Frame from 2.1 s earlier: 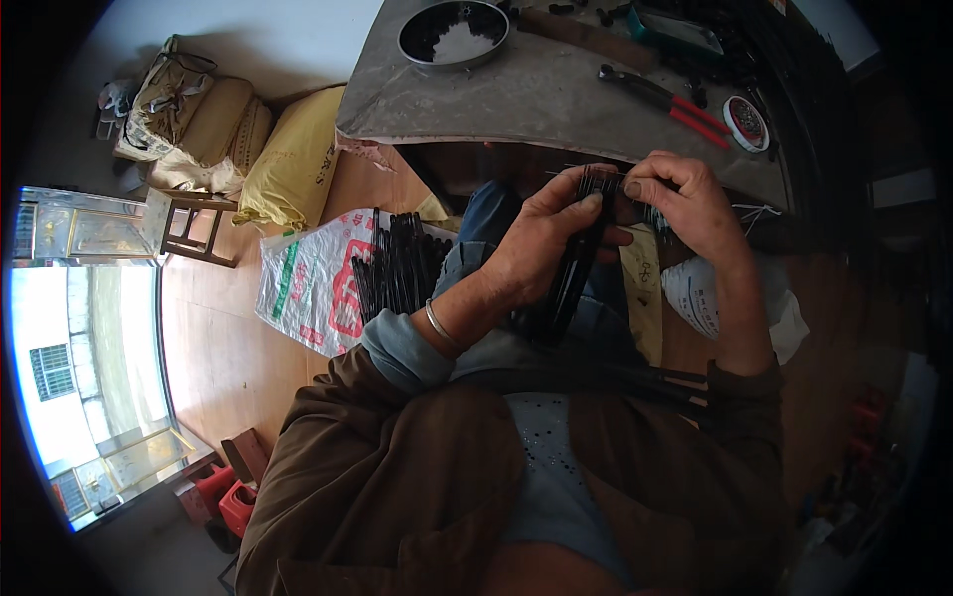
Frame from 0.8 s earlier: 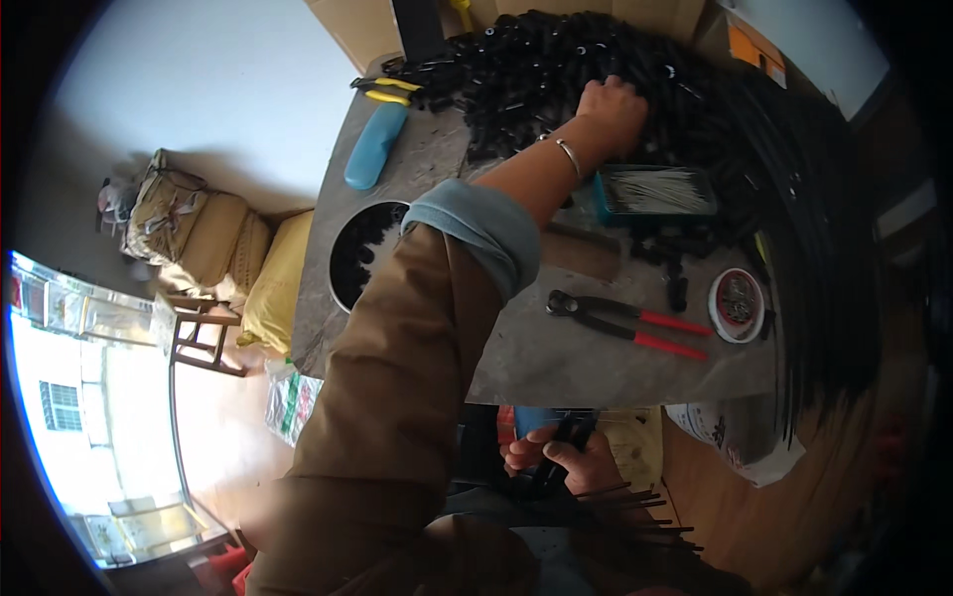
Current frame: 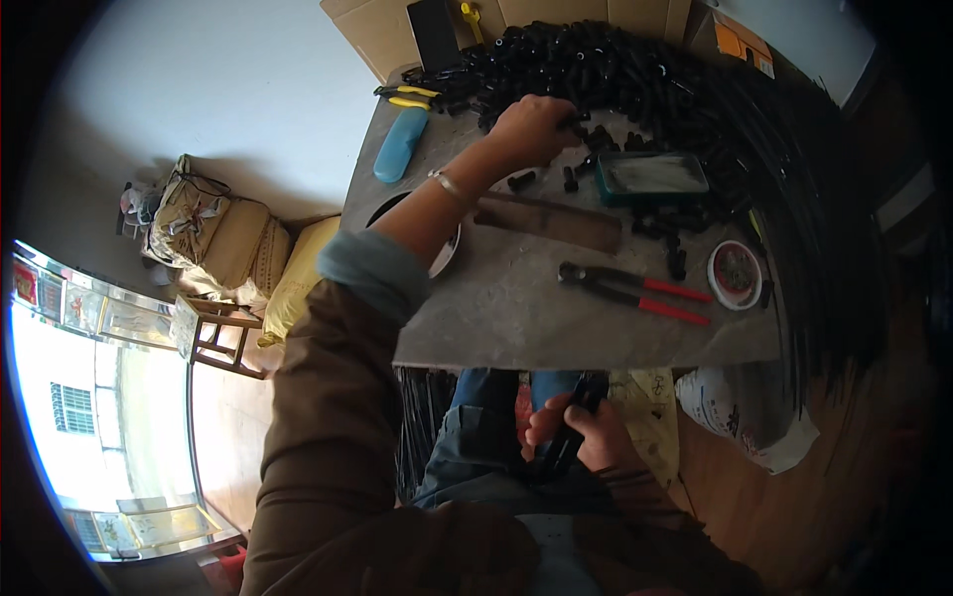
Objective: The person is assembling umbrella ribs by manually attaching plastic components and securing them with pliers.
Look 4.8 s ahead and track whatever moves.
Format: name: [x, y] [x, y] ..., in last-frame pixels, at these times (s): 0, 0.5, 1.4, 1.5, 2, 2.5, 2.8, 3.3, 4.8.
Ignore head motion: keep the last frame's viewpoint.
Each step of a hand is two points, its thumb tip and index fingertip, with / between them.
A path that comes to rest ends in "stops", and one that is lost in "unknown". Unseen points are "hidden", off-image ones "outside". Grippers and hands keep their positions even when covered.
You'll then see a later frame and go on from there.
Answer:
bundle of black umbrella ribs: [572, 429] [519, 453] [507, 468] [507, 470] [508, 468] [505, 472] [493, 474] stops
black plastic runner tube: [569, 121] [432, 365] [456, 374] [456, 372] [431, 361] [450, 362] [440, 362] [429, 367] [420, 369]
left hand: [568, 133]/[566, 117] [457, 361]/[478, 359] [487, 400]/[493, 389] [488, 399]/[492, 389] [463, 365]/[481, 360] [475, 366]/[499, 350] [467, 369]/[487, 353] [464, 376]/[472, 358] [456, 381]/[464, 367]
right hand: [568, 409]/[549, 402] [517, 415]/[504, 407] [507, 429]/[502, 418] [502, 434]/[498, 422] [502, 430]/[495, 424] [502, 431]/[495, 420] [488, 434]/[484, 430] stops

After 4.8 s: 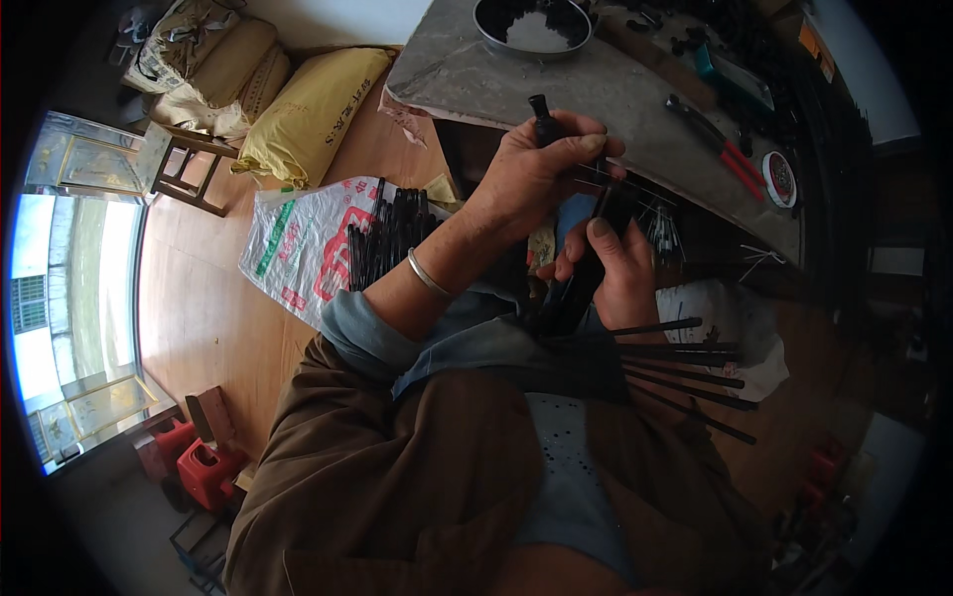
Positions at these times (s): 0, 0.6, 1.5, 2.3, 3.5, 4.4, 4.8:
black plastic runner tube: [545, 121] [552, 118] [566, 121] [522, 139] [544, 164] [539, 169] [545, 180]
left hand: [590, 139]/[599, 130] [597, 145]/[607, 141] [604, 152]/[606, 156] [566, 135]/[580, 165] [595, 187]/[600, 180] [591, 195]/[592, 180] [596, 204]/[595, 192]
right hand: [600, 218]/[584, 216] [598, 218]/[584, 217] [589, 218]/[582, 215] [594, 218]/[584, 224] [592, 216]/[582, 213] [588, 221]/[582, 237] [594, 221]/[585, 234]

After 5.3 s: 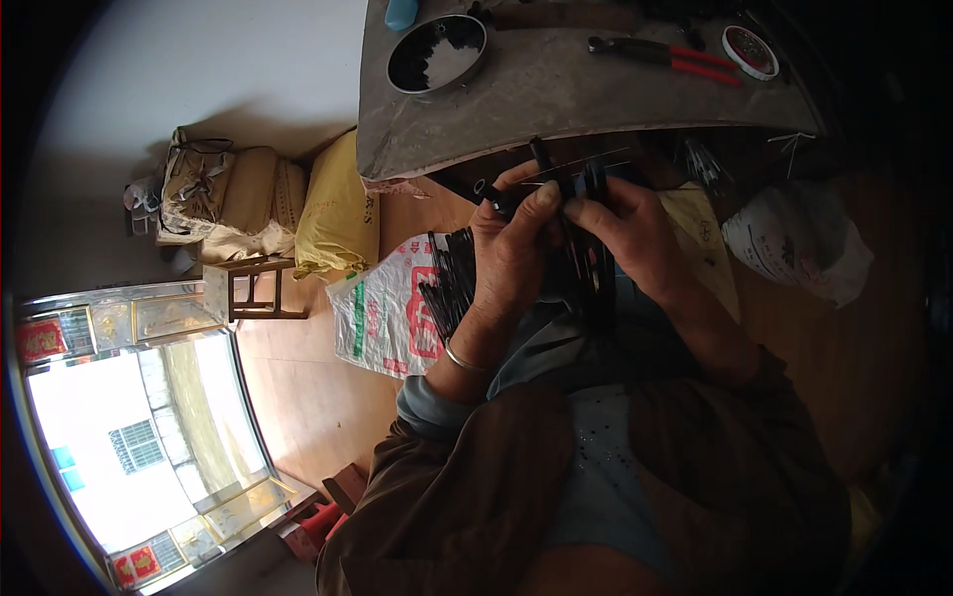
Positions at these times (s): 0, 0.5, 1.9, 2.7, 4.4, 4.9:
right hand: [567, 207]/[566, 213] [571, 205]/[576, 201] [572, 200]/[559, 194] [574, 197]/[566, 195] [571, 202]/[559, 203] [568, 205]/[557, 201]

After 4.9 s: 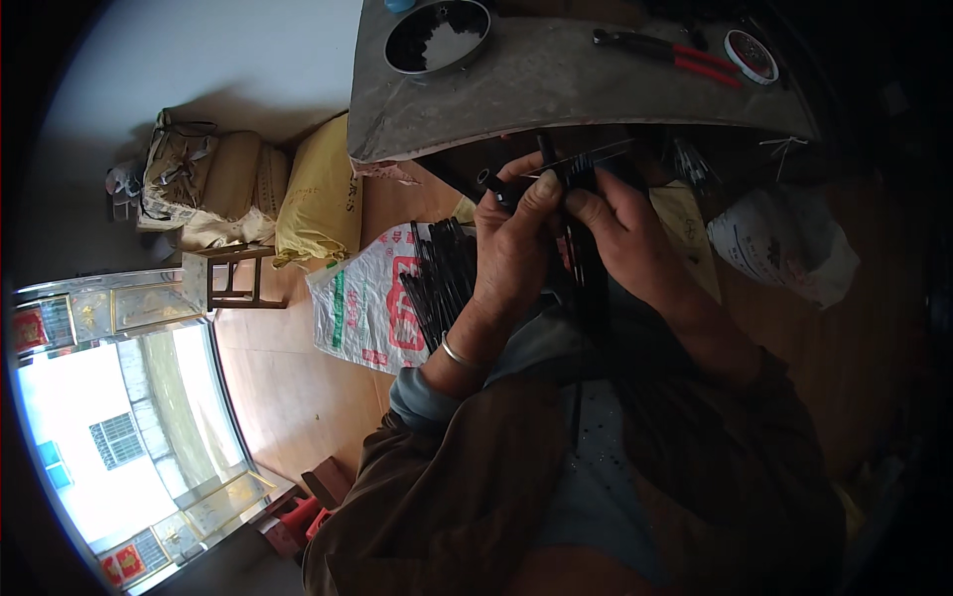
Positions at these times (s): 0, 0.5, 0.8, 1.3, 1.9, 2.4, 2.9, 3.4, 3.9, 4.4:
bundle of black umbrella ribs: [584, 261] [566, 252] [536, 243] [507, 245] [505, 234] [530, 233] [543, 230] [539, 231] [537, 233] [545, 227]
black plastic runner tube: [496, 186] [486, 183] [465, 190] [446, 201] [445, 190] [468, 181] [479, 178] [475, 182] [468, 183] [478, 177]
black plastic top cap: [546, 150] [531, 147] [502, 149] [469, 158] [467, 149] [496, 139] [507, 134] [503, 136] [502, 139] [510, 134]
left hand: [551, 177]/[555, 159] [522, 172]/[536, 158] [493, 175]/[507, 161] [462, 183]/[475, 169] [467, 176]/[478, 157] [495, 167]/[509, 149] [503, 160]/[513, 145] [503, 166]/[508, 147] [498, 165]/[511, 153] [504, 159]/[518, 149]
right hand: [569, 194]/[557, 190] [548, 188]/[538, 182] [520, 188]/[515, 191] [480, 190]/[487, 194] [480, 180]/[485, 182] [508, 172]/[505, 179] [522, 168]/[520, 173] [516, 173]/[515, 177] [518, 176]/[516, 178] [526, 173]/[532, 173]

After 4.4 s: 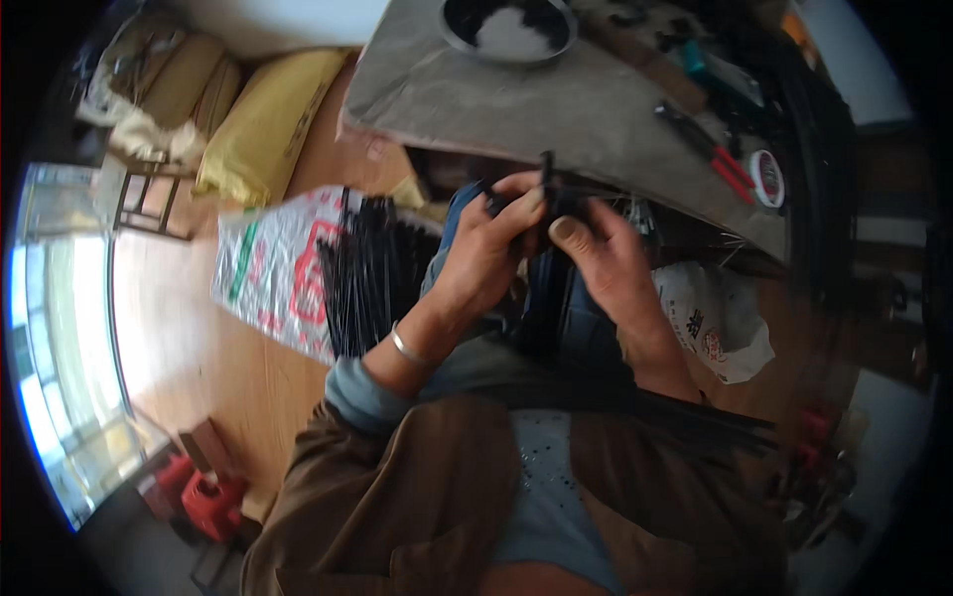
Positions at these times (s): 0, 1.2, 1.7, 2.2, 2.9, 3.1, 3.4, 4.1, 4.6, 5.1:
bundle of black umbrella ribs: [549, 280] [557, 274] [554, 249] [558, 242] [574, 249] [569, 248] [553, 234] [577, 181] [578, 175] [542, 201]
black plastic runner tube: [493, 200] [495, 202] [503, 189] [504, 178] [526, 179] [516, 182] [490, 190] [499, 196] [498, 194] [478, 197]
black plastic top cap: [548, 170] [550, 181] [555, 172] [550, 165] [581, 165] [571, 166] hidden hidden hidden hidden
left hand: [533, 194]/[545, 186] [539, 207]/[544, 193] [536, 197]/[540, 178] [545, 189]/[547, 176] [570, 187]/[576, 173] [561, 187]/[568, 173] [536, 194]/[542, 181] [531, 199]/[539, 179] [531, 198]/[543, 178] [516, 197]/[524, 177]
right hand: [556, 222]/[550, 216] [647, 2]/[647, 11] [660, 23]/[660, 28] [770, 141]/[771, 146] [696, 75]/[694, 82] [652, 28]/[655, 41] outside outside outside unknown

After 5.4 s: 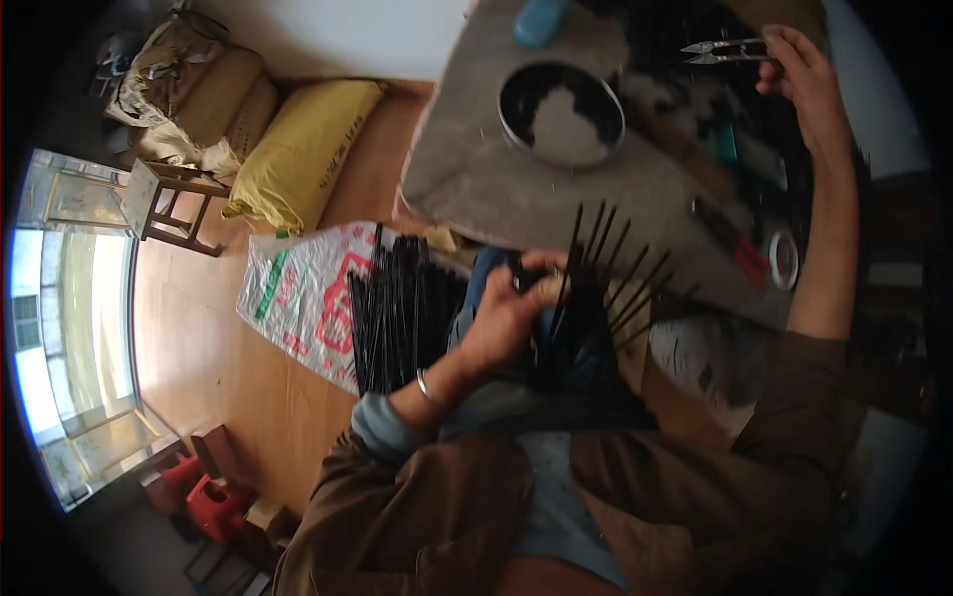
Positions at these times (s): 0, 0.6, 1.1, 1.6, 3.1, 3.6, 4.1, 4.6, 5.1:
bundle of black umbrella ribs: [578, 320] [591, 375] [574, 362] [563, 363] [570, 367] [568, 368] [565, 372] [566, 374] [569, 379]
black plastic runner tube: [520, 276] [533, 300] [530, 279] [522, 278] [533, 286] [534, 289] [535, 293] [536, 296] [539, 307]
black plastic top cap: hidden hidden [582, 258] [572, 258] [588, 266] [589, 269] [589, 275] [592, 277] [598, 288]
small metal snips: [727, 51] [710, 285] [650, 347] [623, 347] [603, 354] [595, 357] [594, 360] [590, 367] [594, 373]
left hand: [568, 286]/[569, 267] [576, 305]/[587, 285] [571, 282]/[581, 270] [560, 281]/[573, 268] [573, 292]/[584, 272] [577, 295]/[587, 275] [578, 301]/[588, 278] [579, 304]/[590, 281] [586, 316]/[596, 294]
right hand: [773, 36]/[762, 28] [713, 290]/[719, 276] [658, 350]/[640, 322] [659, 328]/[623, 335] [640, 310]/[592, 343] [630, 318]/[594, 349] [629, 322]/[599, 354] [629, 332]/[598, 357] [630, 334]/[599, 367]

